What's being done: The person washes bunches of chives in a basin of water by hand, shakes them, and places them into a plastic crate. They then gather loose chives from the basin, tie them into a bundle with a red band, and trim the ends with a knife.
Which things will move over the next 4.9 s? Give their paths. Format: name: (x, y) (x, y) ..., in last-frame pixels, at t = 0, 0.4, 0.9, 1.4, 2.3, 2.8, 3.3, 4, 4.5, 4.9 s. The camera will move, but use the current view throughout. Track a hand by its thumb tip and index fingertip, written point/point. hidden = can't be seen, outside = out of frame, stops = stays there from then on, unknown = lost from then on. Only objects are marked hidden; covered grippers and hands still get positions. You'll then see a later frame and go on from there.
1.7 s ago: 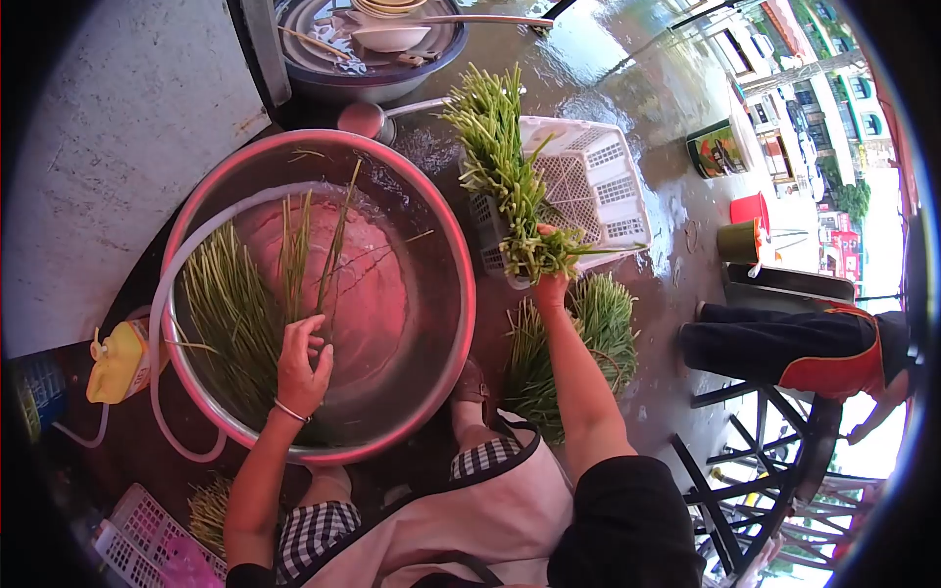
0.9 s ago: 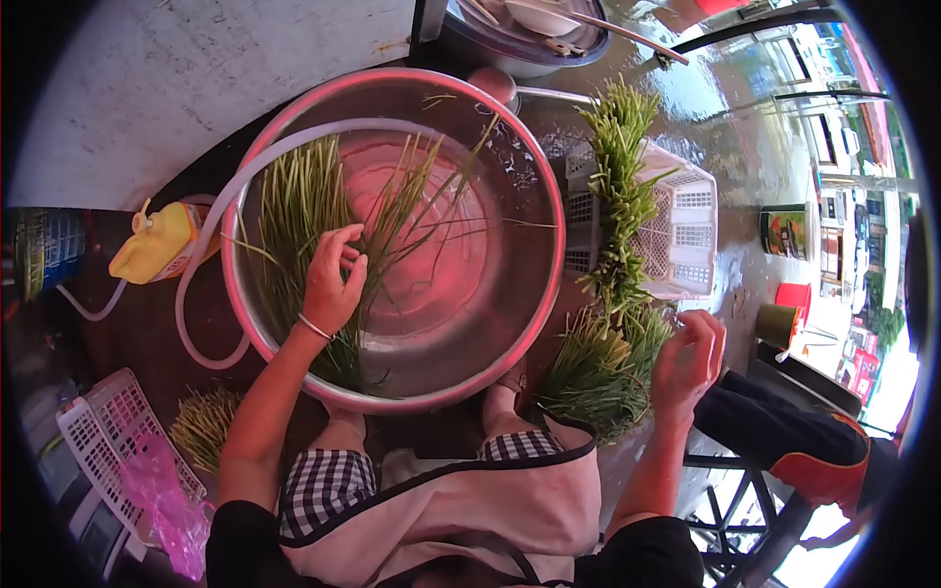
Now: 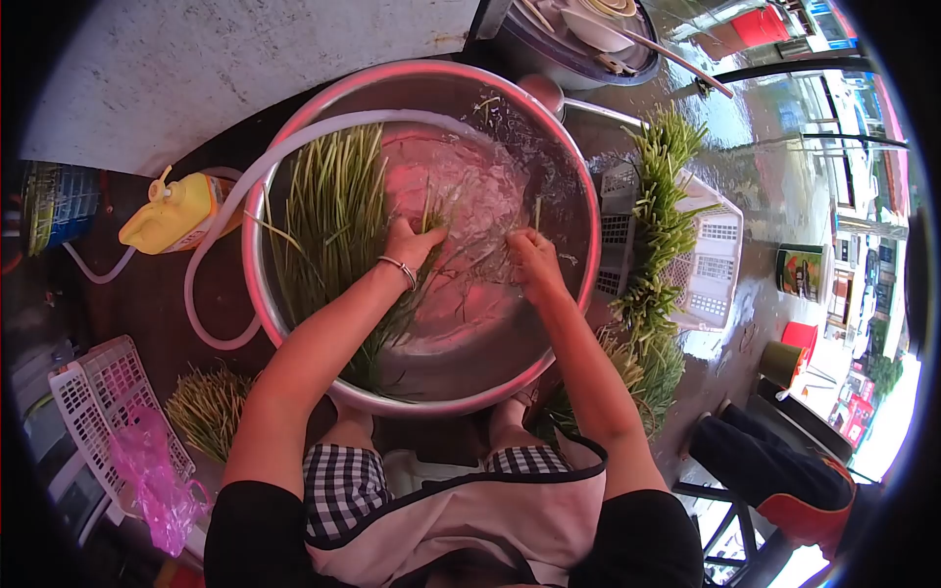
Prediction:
small handful of green chives: (426, 257) (457, 265) (462, 280) (462, 297) (472, 291) (477, 284) (487, 277) (795, 299) (667, 271) hidden
left hand: (441, 231)/(434, 221) (448, 239)/(451, 231) (460, 251)/(459, 244) (456, 252)/(450, 250) (462, 267)/(465, 267) (454, 258)/(469, 247) (442, 237)/(447, 237) (434, 246)/(444, 245) (427, 257)/(433, 260) (448, 278)/(449, 264)
right hand: (509, 238)/(512, 241) (507, 255)/(505, 247) (478, 249)/(477, 244) (475, 253)/(473, 255) (471, 272)/(473, 262) (469, 265)/(465, 259) (504, 249)/(500, 241) (789, 273)/(796, 274) (670, 279)/(682, 254) (714, 262)/(716, 245)

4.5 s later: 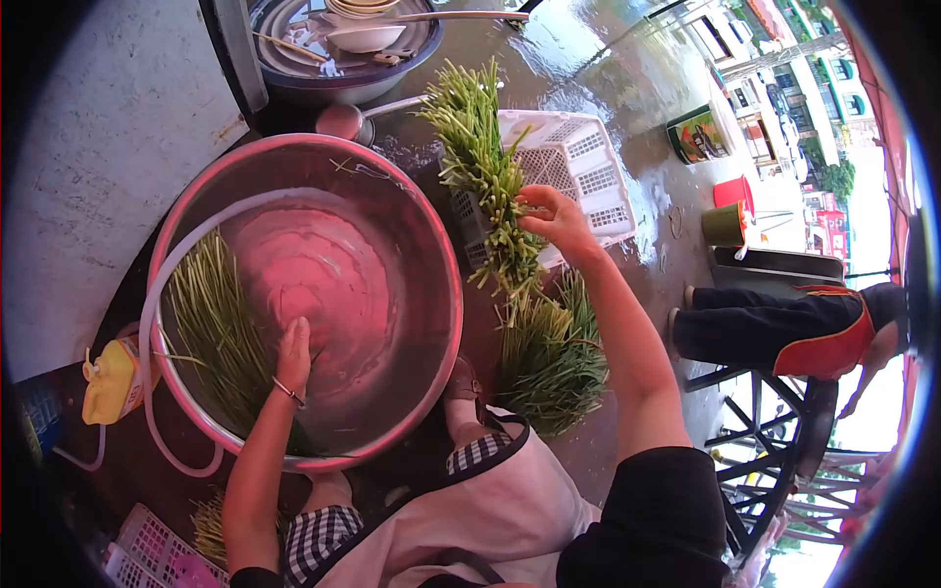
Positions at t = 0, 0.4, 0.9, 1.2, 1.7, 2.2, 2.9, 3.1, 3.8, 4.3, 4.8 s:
large bunch of green chives: (221, 326) (221, 326) (221, 326) (221, 326) (221, 326) (221, 326) (235, 347) (248, 339) (295, 322) (291, 312) (290, 322)
single chive leaf: hidden (519, 138) (551, 111) (647, 94) hidden hidden hidden hidden hidden hidden hidden
left hand: (300, 320)/(312, 319) (318, 331)/(318, 317) (332, 343)/(324, 319) (336, 343)/(328, 318) (328, 352)/(321, 325) (268, 367)/(255, 338) (205, 319)/(204, 315) (231, 315)/(231, 304) (216, 329)/(224, 324) (235, 314)/(234, 309) (218, 334)/(212, 327)
right hand: (520, 223)/(523, 192) (555, 182)/(549, 165) (596, 91)/(590, 87) (665, 80)/(662, 70) (505, 85)/(501, 68) (371, 345)/(353, 332) (255, 319)/(261, 283) (229, 303)/(235, 290) (325, 251)/(319, 240) (292, 256)/(291, 266) (295, 278)/(293, 265)

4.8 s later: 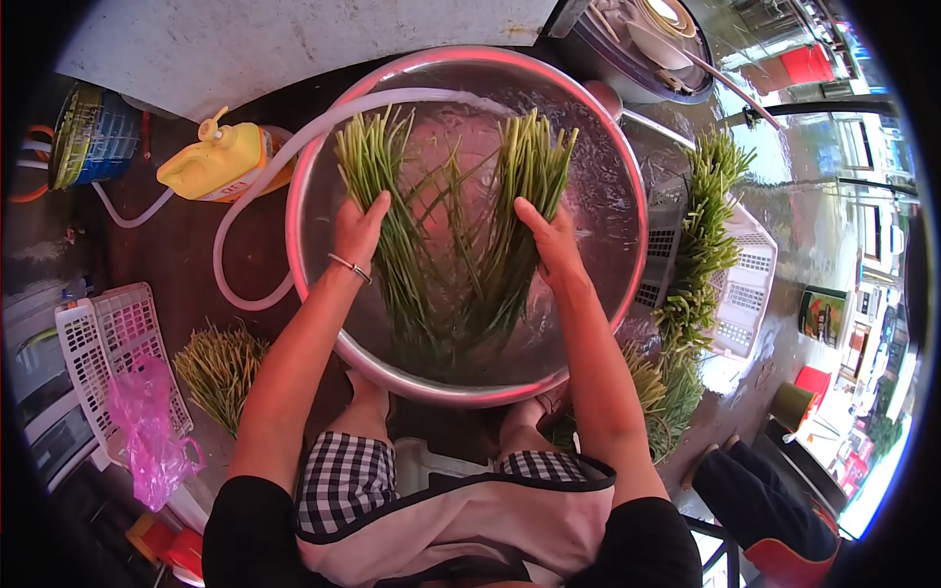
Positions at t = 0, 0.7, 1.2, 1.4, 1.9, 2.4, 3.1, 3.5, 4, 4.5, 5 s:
large bunch of green chives: (470, 235) (480, 248) (491, 247) (490, 255) (486, 256) stops
left hand: (389, 195)/(381, 184) (469, 177)/(438, 170) (476, 192)/(495, 185) (480, 204)/(485, 188) (498, 209)/(492, 194) (485, 211)/(481, 191) (497, 214)/(491, 198) (496, 214)/(489, 197) (493, 211)/(488, 191) (498, 219)/(494, 190) (488, 228)/(486, 194)
right hand: (519, 202)/(517, 189) (548, 221)/(536, 211) (535, 221)/(528, 206) (548, 205)/(542, 200) (513, 212)/(513, 204) (524, 218)/(521, 198) (510, 216)/(519, 208) (506, 220)/(509, 211) (505, 218)/(511, 208) (514, 204)/(518, 197) (511, 210)/(518, 202)

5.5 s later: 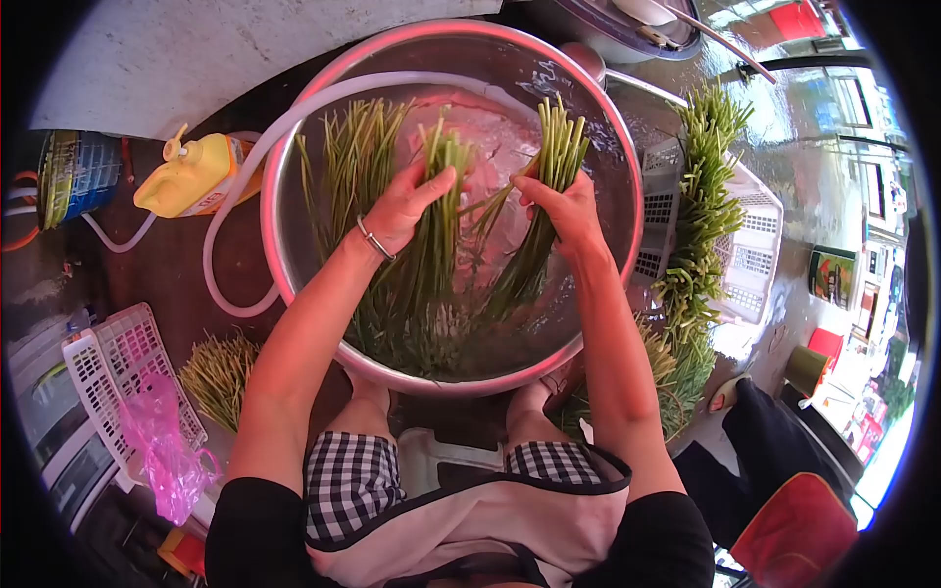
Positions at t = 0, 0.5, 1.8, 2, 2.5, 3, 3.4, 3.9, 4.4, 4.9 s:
large bunch of green chives: (482, 235) (462, 244) (475, 240) (477, 235) (477, 243) (482, 223) (474, 221) (488, 203) (485, 218) (481, 234)
left hand: (458, 181)/(467, 166) (418, 164)/(411, 162) (475, 199)/(468, 169) (456, 177)/(450, 161) (428, 164)/(434, 164) (484, 178)/(488, 159) (469, 190)/(455, 176) (493, 179)/(495, 140) (481, 189)/(480, 163) (471, 186)/(455, 170)
right hand: (519, 183)/(528, 175) (518, 188)/(526, 172) (489, 199)/(486, 178) (504, 188)/(505, 176) (520, 183)/(516, 180) (502, 166)/(497, 147) (479, 186)/(485, 172) (484, 173)/(488, 151) (496, 181)/(499, 160) (496, 172)/(500, 167)

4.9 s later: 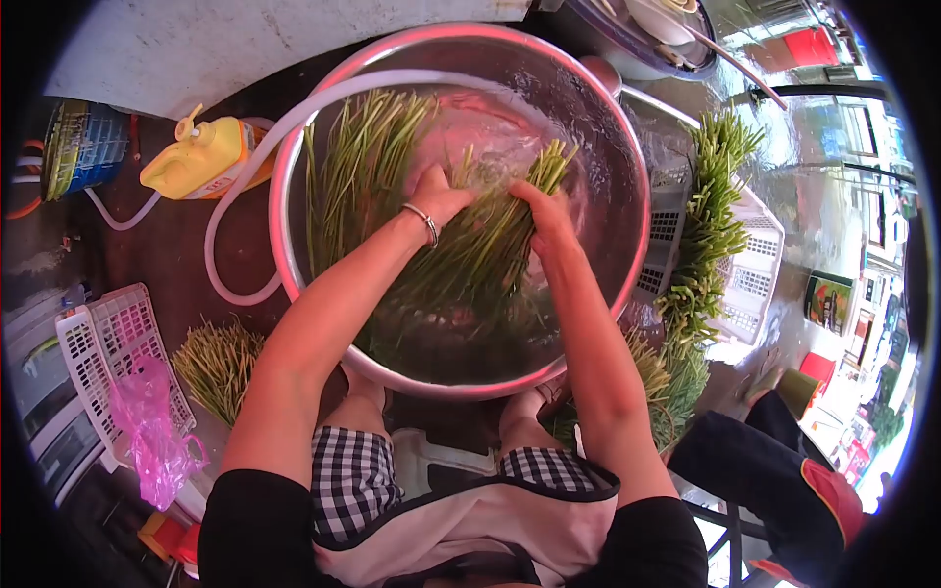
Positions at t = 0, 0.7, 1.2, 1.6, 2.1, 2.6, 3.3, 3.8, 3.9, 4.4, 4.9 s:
large bunch of green chives: (490, 240) (489, 249) (487, 257) (492, 263) (497, 263) (554, 232) (526, 223) (631, 192) (702, 198) (902, 339) (741, 178)
left hand: (483, 191)/(467, 174) (485, 207)/(482, 199) (479, 205)/(475, 203) (489, 214)/(488, 209) (490, 217)/(494, 200) (444, 178)/(439, 156) (355, 282)/(352, 248) (355, 287)/(341, 252) (355, 288)/(341, 255) (355, 293)/(345, 261) (357, 292)/(348, 259)
right hand: (509, 179)/(513, 174) (523, 201)/(527, 195) (519, 197)/(522, 192) (537, 212)/(535, 199) (529, 221)/(529, 200) (600, 186)/(610, 174) (530, 180)/(529, 167) (717, 155)/(715, 142) (816, 188)/(808, 170) unknown

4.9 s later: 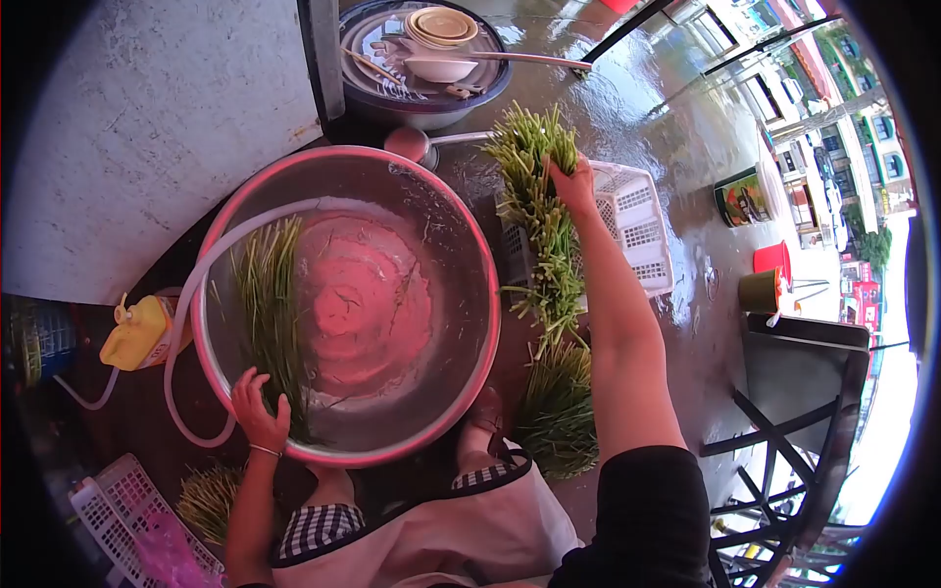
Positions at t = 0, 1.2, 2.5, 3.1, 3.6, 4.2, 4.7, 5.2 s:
large bunch of green chives: (548, 162) (503, 163) stops
slim bunch of green chives: (269, 312) (290, 315) (318, 316) (323, 325) stops
left hand: (281, 399)/(264, 377) (297, 296)/(293, 288) (328, 311)/(315, 297) (328, 324)/(314, 309) (327, 319)/(316, 303) (352, 319)/(323, 297) (350, 325)/(313, 299) (346, 323)/(311, 298)
right hand: (545, 160)/(550, 152) (311, 292)/(314, 290) (346, 292)/(345, 300) (356, 294)/(353, 310) (363, 301)/(356, 310) (351, 296)/(343, 289) (359, 274)/(364, 275) (354, 305)/(360, 304)

